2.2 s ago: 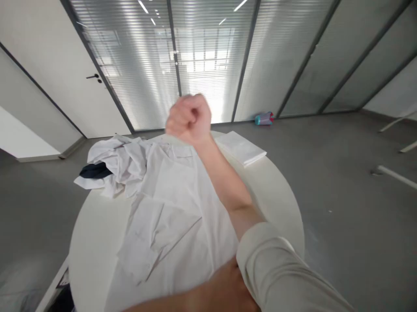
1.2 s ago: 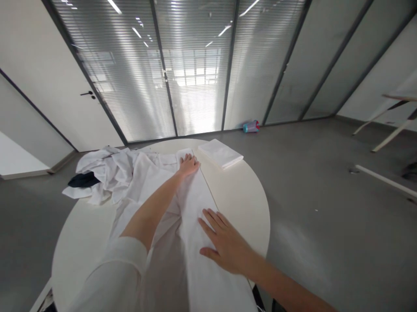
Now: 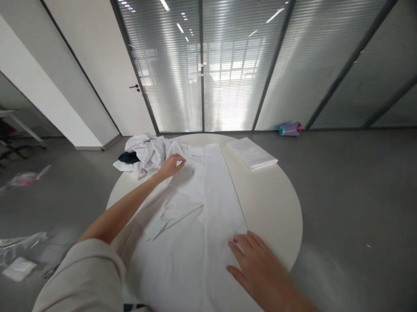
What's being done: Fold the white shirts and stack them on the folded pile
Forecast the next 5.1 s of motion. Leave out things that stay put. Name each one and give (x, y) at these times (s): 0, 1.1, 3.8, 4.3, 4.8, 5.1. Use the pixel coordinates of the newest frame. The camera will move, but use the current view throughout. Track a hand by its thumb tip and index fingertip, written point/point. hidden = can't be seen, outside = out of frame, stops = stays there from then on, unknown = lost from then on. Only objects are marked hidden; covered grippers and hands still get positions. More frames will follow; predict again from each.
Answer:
white shirt: (192, 217) (192, 215) (209, 215) (211, 214) (213, 213) (214, 216)
left hand: (184, 163)/(186, 163) (167, 166)/(165, 160) (195, 149)/(195, 149) (200, 150)/(199, 149) (206, 151)/(204, 152) (217, 206)/(221, 192)
right hand: (226, 264)/(226, 247) (113, 294)/(126, 301) unknown

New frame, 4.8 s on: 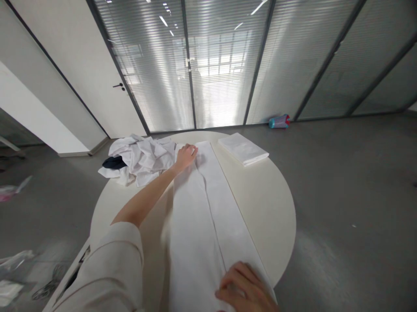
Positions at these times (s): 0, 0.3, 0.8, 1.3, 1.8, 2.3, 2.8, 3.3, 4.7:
white shirt: (207, 215) (208, 218) (208, 218) (208, 218) (208, 218) (207, 222) (206, 217) (203, 191) (200, 186)
left hand: (197, 150)/(196, 151) (211, 207)/(215, 191) (206, 182)/(207, 169) (195, 153)/(189, 146) (197, 161)/(198, 152) outside/(227, 299) outside/(224, 289) (198, 267)/(216, 237) (190, 240)/(190, 241)
right hand: outside/(213, 293) outside/(194, 266) outside/(198, 279) (207, 302)/(198, 281) (207, 299)/(197, 280) outside/(239, 281) outside/(235, 271) (234, 259)/(224, 226) (232, 244)/(228, 232)

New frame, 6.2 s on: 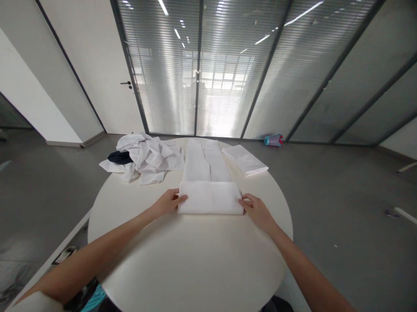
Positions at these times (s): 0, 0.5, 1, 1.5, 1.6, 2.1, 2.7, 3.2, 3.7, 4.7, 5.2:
left hand: (189, 198)/(186, 199) (184, 202)/(183, 187) (187, 197)/(188, 185) (187, 199)/(186, 190) (187, 198)/(187, 188) (186, 199)/(184, 187) (183, 201)/(183, 190) (200, 187)/(204, 182) (209, 195)/(206, 180) (208, 202)/(205, 185) (207, 210)/(205, 191)
right hand: (239, 201)/(238, 203) (240, 202)/(239, 198) (238, 191)/(235, 191) (233, 190)/(231, 190) (233, 190)/(231, 191) (232, 190)/(230, 191) (233, 190)/(231, 189) (217, 186)/(215, 180) (210, 192)/(211, 180) unknown

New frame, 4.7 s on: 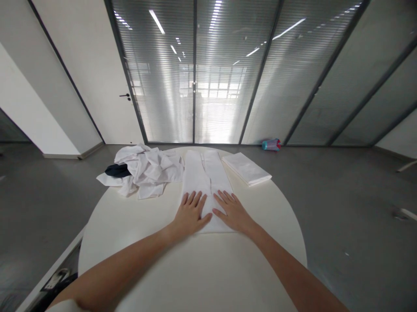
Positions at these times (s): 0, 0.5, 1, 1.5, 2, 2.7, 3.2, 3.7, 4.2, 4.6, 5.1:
white shirt: (207, 188) (205, 193) (209, 217) (208, 221) (209, 213) (211, 224) (212, 227) (213, 232) (213, 234) (215, 230) (210, 203)
left hand: (210, 214)/(207, 196) (210, 224)/(206, 202) (192, 170)/(193, 167) (192, 166)/(194, 162) (191, 156)/(192, 154) (190, 201)/(193, 195) (190, 198)/(192, 197) (203, 206)/(199, 200) (216, 213)/(211, 194) (231, 282)/(240, 245) (222, 227)/(225, 207)

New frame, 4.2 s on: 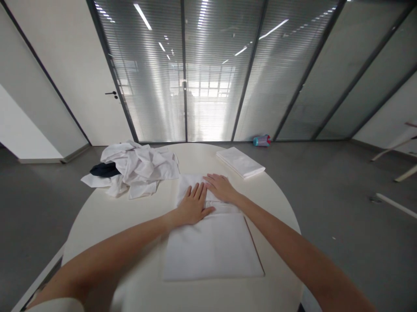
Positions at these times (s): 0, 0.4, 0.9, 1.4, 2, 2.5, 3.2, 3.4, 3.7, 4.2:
white shirt: (210, 229) (213, 225) (206, 197) (207, 207) (208, 210) (206, 215) (203, 215) (203, 215) (208, 213) (220, 188)
left hand: (213, 207)/(207, 188) (231, 274)/(239, 236) (220, 220)/(222, 200) (216, 214)/(218, 208) (209, 249)/(212, 236) (181, 242)/(196, 235) (205, 221)/(201, 194) (204, 222)/(201, 195) (198, 242)/(206, 219) (198, 197)/(208, 195)
right hand: (206, 183)/(204, 177) (201, 179)/(202, 176) (201, 160)/(202, 155) (212, 208)/(209, 210) (213, 227)/(205, 222) (221, 238)/(212, 216) (199, 208)/(201, 190) (199, 210)/(201, 192) (221, 190)/(221, 188) (241, 175)/(245, 173)

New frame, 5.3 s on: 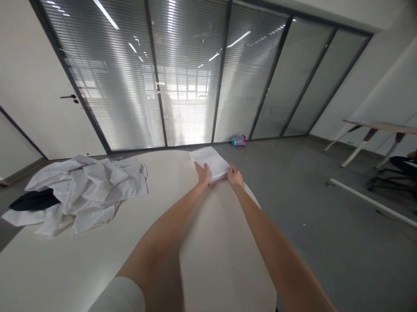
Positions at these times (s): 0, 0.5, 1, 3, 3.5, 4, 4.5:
white shirt: (211, 163) (214, 164) (212, 163) (191, 175) stops
white shirt: (94, 185) (94, 185) (94, 185) (191, 186) (168, 216) (158, 260) (160, 256)
left hand: (206, 163)/(195, 161) (203, 160)/(193, 160) (200, 162)/(202, 162) (69, 178)/(75, 174) unknown
right hand: (230, 168)/(229, 164) (243, 162)/(232, 163) (234, 164)/(230, 165) (246, 180)/(254, 174) (264, 159)/(273, 159) (277, 200)/(275, 191) (208, 206)/(206, 205)

